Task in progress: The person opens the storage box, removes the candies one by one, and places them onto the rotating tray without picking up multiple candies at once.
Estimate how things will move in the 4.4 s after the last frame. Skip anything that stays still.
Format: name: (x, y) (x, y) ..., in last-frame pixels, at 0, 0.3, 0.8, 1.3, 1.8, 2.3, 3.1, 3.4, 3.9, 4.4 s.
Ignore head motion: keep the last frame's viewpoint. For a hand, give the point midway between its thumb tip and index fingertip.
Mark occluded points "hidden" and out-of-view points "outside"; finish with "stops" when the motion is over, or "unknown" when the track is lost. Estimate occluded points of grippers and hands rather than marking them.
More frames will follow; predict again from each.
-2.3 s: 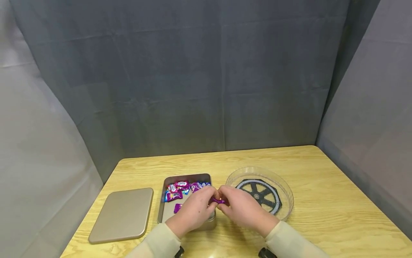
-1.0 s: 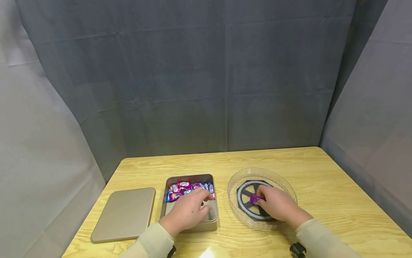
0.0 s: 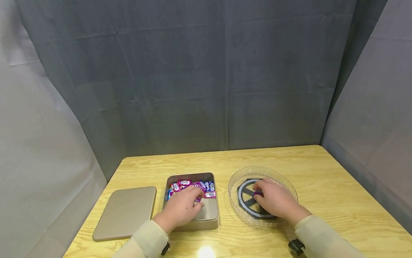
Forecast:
purple wrapped candy: hidden hidden (190, 207) (190, 207) (191, 202) (200, 195) (213, 194) (230, 196) (254, 197) (256, 201)
left hand: (210, 198) (202, 197) (195, 202) (194, 203) (198, 201) (207, 193) (220, 193) (217, 195) (214, 195) (212, 196)
right hand: (258, 192) (251, 192) (245, 192) (242, 193) (233, 193) (220, 195) (222, 196) (237, 197) (262, 198) (263, 199)

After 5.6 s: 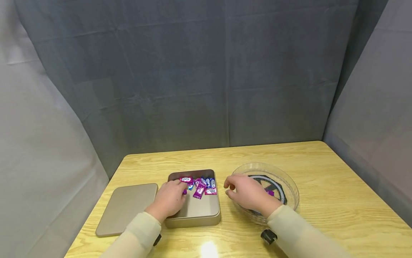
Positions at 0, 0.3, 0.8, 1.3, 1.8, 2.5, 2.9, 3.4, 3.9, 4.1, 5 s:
purple wrapped candy: (183, 192) (185, 194) (188, 196) (190, 192) (200, 189) (211, 187) (217, 191) (229, 192) (249, 196) (248, 196) hidden
left hand: (193, 189) (194, 190) (195, 195) (197, 190) (208, 188) (220, 186) (223, 190) (224, 191) (223, 193) (221, 193) (198, 191)
right hand: (232, 188) (225, 188) (224, 190) (225, 193) (222, 192) (218, 194) (221, 194) (234, 193) (253, 195) (253, 193) (231, 187)

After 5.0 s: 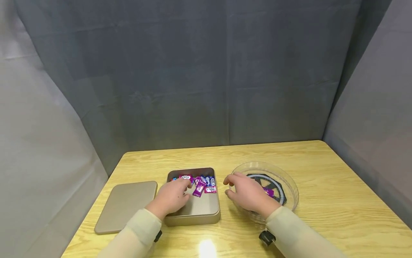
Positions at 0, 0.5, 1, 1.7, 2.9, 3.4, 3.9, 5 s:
pink and white wrapped candy: (180, 192) (182, 193) (187, 190) (194, 186) (227, 195) (254, 190) (253, 189) hidden
left hand: (197, 190) (188, 191) unknown
right hand: (231, 186) (226, 187) (226, 188) (223, 189) (233, 193) (259, 190) (259, 186) (231, 187)

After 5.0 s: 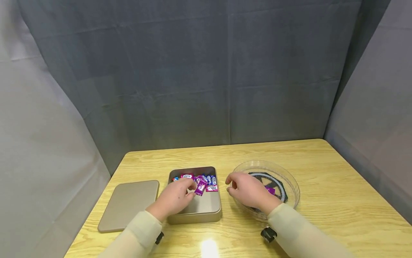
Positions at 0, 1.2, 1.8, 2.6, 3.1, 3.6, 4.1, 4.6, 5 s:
purple wrapped candy: (201, 188) (201, 191) (198, 194) (204, 187) (211, 188) (220, 190) (241, 188) (253, 189) (253, 186)
left hand: (202, 190) (209, 192) (207, 192) (213, 185) (219, 186) (224, 188) (221, 191) (220, 191) (213, 191)
right hand: (233, 185) (225, 190) (224, 190) (216, 190) (219, 188) (228, 191) (248, 188) (260, 185) (257, 185)

